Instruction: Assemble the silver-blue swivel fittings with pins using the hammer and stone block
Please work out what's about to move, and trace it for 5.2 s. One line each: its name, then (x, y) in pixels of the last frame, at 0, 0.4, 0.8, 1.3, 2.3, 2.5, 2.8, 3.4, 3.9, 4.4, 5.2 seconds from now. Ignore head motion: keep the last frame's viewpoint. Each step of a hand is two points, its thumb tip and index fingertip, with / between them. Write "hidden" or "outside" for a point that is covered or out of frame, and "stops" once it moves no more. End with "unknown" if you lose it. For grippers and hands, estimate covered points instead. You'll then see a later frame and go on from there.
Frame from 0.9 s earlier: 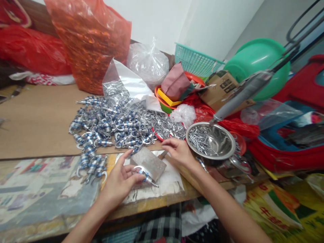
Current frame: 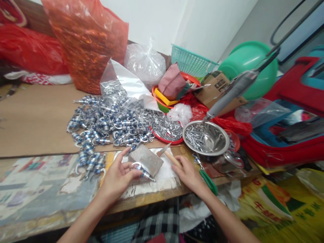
wooden-handled hammer: (181, 169) (181, 180) (183, 168) (181, 169) stops
silver-blue swivel fitting: (144, 173) (144, 174) (144, 172) (146, 172) (149, 167) (146, 168) (144, 169) (144, 173) (144, 173) (144, 172) (142, 169)
left hand: (143, 170)/(131, 148) (143, 169)/(130, 148) (144, 169)/(136, 152) (144, 167)/(144, 167) (142, 166)/(144, 166) (144, 167)/(145, 169) (142, 169)/(143, 174) (146, 176)/(141, 156) (147, 171)/(133, 148) (144, 171)/(128, 149) (143, 170)/(129, 148)
right hand: (175, 166)/(173, 160) (170, 177)/(157, 161) (173, 164)/(170, 153) (170, 137)/(167, 136) (149, 172)/(147, 163) (157, 175)/(147, 173) (155, 172)/(147, 170) (153, 157)/(152, 160) (167, 136)/(164, 135) (150, 158)/(148, 161) (146, 173)/(138, 172)

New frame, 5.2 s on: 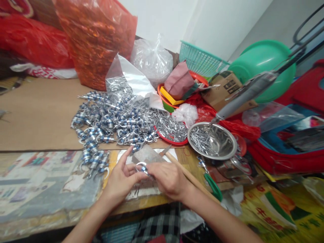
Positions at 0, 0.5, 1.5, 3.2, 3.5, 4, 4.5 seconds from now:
silver-blue swivel fitting: (145, 170) (144, 170) (145, 173) hidden (34, 185) stops
silver-blue swivel fitting: hidden hidden (135, 150) (135, 150) (134, 148) (141, 151) (148, 165)
left hand: (148, 172)/(133, 147) (147, 172)/(132, 148) (148, 173)/(134, 148) (93, 163)/(92, 150) (130, 151)/(139, 146) (143, 156)/(140, 142) (149, 167)/(148, 159)
right hand: (151, 176)/(143, 173) (151, 178)/(146, 176) (158, 178)/(148, 175) (171, 136)/(170, 134) (172, 132)/(170, 133) (150, 153)/(150, 148) (154, 159)/(161, 153)

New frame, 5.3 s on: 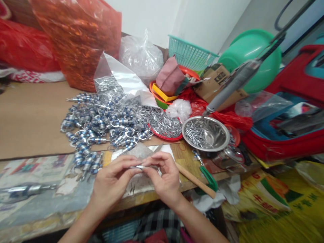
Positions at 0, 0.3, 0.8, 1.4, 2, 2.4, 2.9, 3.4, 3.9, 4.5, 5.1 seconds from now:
wooden-handled hammer: (184, 172) (184, 172) (184, 172) (184, 172) (184, 172) (184, 172) (184, 172) (177, 168) (182, 183) (175, 163) (180, 166)
left hand: (138, 168)/(140, 166) (136, 165)/(137, 165) (139, 165)/(139, 165) (141, 164)/(133, 147) (139, 165)/(128, 147) (139, 167)/(128, 148) (138, 167)/(129, 148) (139, 166)/(129, 148) (139, 166)/(128, 147) (138, 168)/(138, 163) (138, 165)/(142, 162)
right hand: (145, 169)/(153, 158) (150, 177)/(140, 175) (152, 172)/(140, 169) (167, 133)/(164, 131) (152, 149)/(150, 149) (140, 163)/(139, 165) (133, 163)/(131, 158) (170, 164)/(169, 158) (173, 175)/(159, 162) (168, 151)/(165, 148) (165, 128)/(163, 127)

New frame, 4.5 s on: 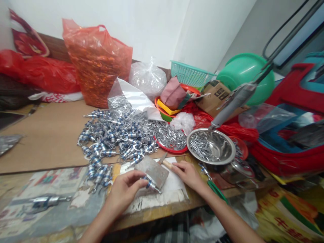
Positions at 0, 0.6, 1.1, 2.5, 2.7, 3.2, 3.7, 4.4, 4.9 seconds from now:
silver-blue swivel fitting: (150, 183) (150, 178) (146, 174) (148, 180) (149, 181) stops
left hand: (147, 180)/(146, 175) (146, 177)/(150, 175) (146, 176)/(149, 169) (150, 181)/(143, 165) (149, 178)/(141, 163) (148, 179)/(139, 162) stops
right hand: (175, 163)/(171, 160) (170, 140)/(169, 139) (149, 175)/(147, 173) (153, 187)/(150, 184) (166, 159)/(164, 159) (174, 144)/(173, 143) (152, 173)/(148, 173) (143, 175)/(141, 175) (178, 174)/(176, 169)

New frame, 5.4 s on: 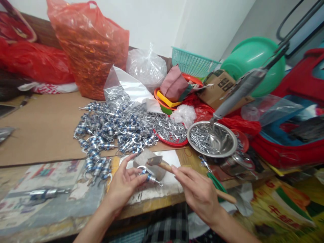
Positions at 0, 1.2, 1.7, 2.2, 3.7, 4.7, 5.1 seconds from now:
left hand: (148, 173)/(137, 155) (147, 176)/(150, 176) (148, 176)/(150, 166) (148, 176)/(150, 174) (155, 177)/(141, 156) (151, 177)/(138, 153) (150, 177)/(139, 153)
right hand: (183, 182)/(168, 170) (175, 137)/(170, 137) (156, 172)/(152, 166) (156, 178)/(156, 170) (169, 139)/(170, 135) (170, 144)/(166, 143) (151, 173)/(148, 173)

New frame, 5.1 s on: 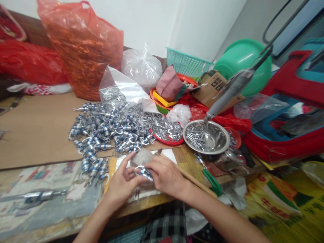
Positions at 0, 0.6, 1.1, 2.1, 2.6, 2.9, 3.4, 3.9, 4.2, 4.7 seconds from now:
wooden-handled hammer: (186, 175) (186, 175) (186, 175) (186, 175) (186, 175) (179, 168) (180, 170) (184, 175) stops
right hand: (147, 171)/(145, 171) (147, 172)/(148, 173) (155, 184)/(146, 174) (149, 168)/(146, 169) (155, 162)/(152, 163) (173, 169)/(172, 163) (171, 165)/(168, 157) (143, 174)/(141, 169) (151, 167)/(147, 170) (143, 167)/(140, 166)

